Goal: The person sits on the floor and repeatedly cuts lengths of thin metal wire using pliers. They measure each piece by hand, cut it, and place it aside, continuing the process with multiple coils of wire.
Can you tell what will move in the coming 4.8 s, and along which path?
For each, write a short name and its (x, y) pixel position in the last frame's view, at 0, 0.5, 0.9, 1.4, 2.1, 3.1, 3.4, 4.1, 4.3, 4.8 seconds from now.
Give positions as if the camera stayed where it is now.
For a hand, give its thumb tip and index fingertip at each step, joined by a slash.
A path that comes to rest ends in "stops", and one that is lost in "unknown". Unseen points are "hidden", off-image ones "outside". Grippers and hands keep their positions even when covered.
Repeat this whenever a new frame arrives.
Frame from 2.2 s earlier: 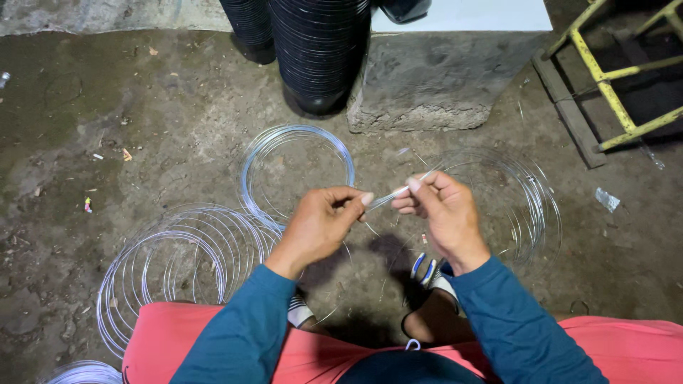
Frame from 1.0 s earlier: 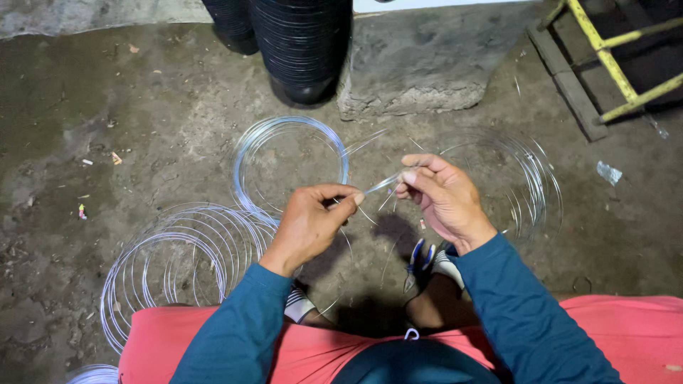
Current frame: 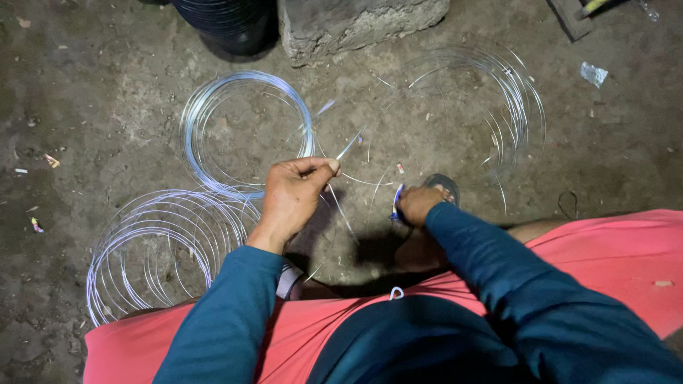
blue-handled pliers: (398, 203) (397, 189) (387, 193) (379, 188) (364, 176) (376, 186) (401, 148) (412, 140) (473, 101) (524, 148)
bunch of thin wire strands: (348, 147) (338, 141) (333, 128) (342, 138) (356, 147) (355, 151) (374, 166) (397, 150) (453, 104) (511, 102)
bunch of thin wire strands: hidden hidden hidden hidden hidden hidden (357, 168) (358, 166) (329, 151) (281, 137)
left hand: (333, 167)/(337, 169) (325, 159)/(329, 167) (319, 146)/(323, 156) (327, 155)/(331, 160) (340, 165)/(341, 168) (344, 165)/(346, 166) (352, 173)/(352, 176) (356, 172)/(357, 174) (328, 157)/(330, 156) (276, 135)/(281, 136)
right hand: (410, 212)/(405, 208) (399, 215)/(397, 210) (400, 199)/(386, 201) (381, 203)/(370, 206) (361, 193)/(366, 188) (373, 201)/(381, 211) (382, 168)/(386, 167) (395, 160)/(411, 160) (454, 119)/(464, 119) (504, 144)/(505, 146)

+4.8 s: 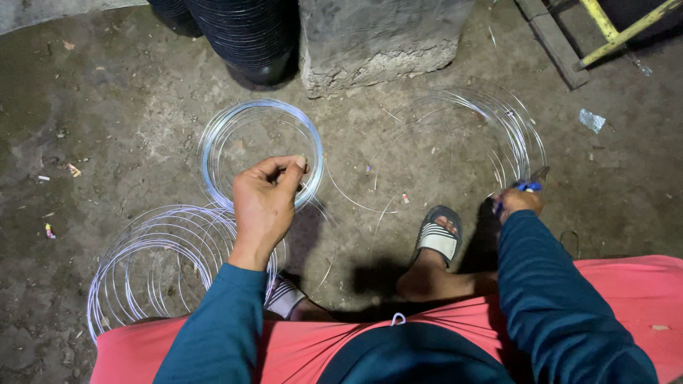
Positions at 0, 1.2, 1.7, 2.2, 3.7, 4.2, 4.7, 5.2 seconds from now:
blue-handled pliers: (527, 188) hidden (379, 281) stops
bunch of thin wire strands: (304, 163) (266, 176) (285, 53) (397, 142) (268, 161) (243, 105) (91, 93) (90, 173)
left hand: (300, 162)/(303, 163) (242, 141)/(247, 138) outside outside (252, 150)/(274, 143) (259, 151)/(279, 130) (142, 143)/(168, 110) outside
right hand: (507, 183)/(509, 185) (306, 216)/(296, 210) (403, 113)/(394, 105) (502, 105)/(502, 113) (274, 168)/(269, 168) (229, 94)/(233, 103) outside (112, 175)/(89, 182)

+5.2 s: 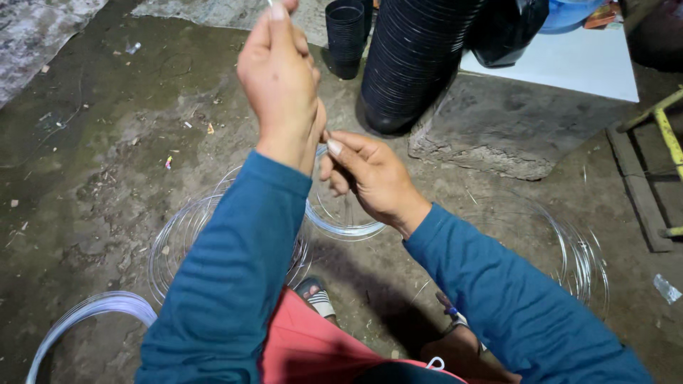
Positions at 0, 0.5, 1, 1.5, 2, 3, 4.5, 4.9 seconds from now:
bunch of thin wire strands: (322, 137) (389, 87) (455, 171) (445, 187) (483, 225) (493, 257) (470, 243) (465, 238)
left hand: (275, 9)/(296, 12) (349, 107)/(383, 121) (388, 196)/(389, 199) (413, 211)/(420, 220) (460, 238)/(467, 245) (464, 267)/(462, 261) (451, 252)/(451, 253) (450, 246)/(447, 248)
right hand: (337, 144)/(314, 142) (395, 106)/(375, 106) (533, 102)/(519, 90) (468, 202)/(444, 197) (432, 262)/(423, 260) (552, 250)/(540, 243) (452, 282)/(449, 276) (458, 326)/(465, 310)

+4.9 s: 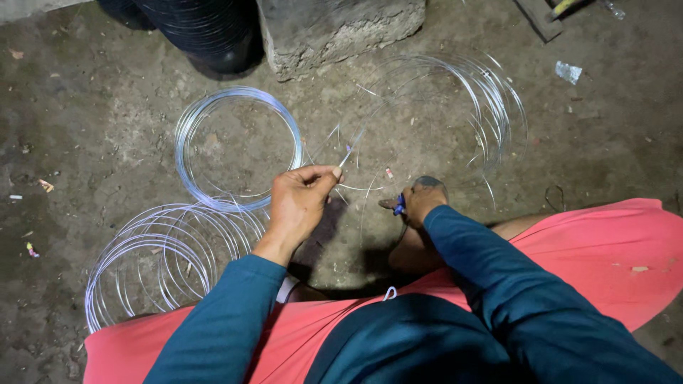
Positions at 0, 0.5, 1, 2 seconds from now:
blue-handled pliers: (398, 204) (365, 184) (345, 190) (358, 187)
bunch of thin wire strands: (348, 154) (337, 156) (339, 167) (356, 160)
right hand: (410, 212)/(410, 194) (372, 201)/(379, 208) (361, 204)/(375, 211) (368, 201)/(380, 211)

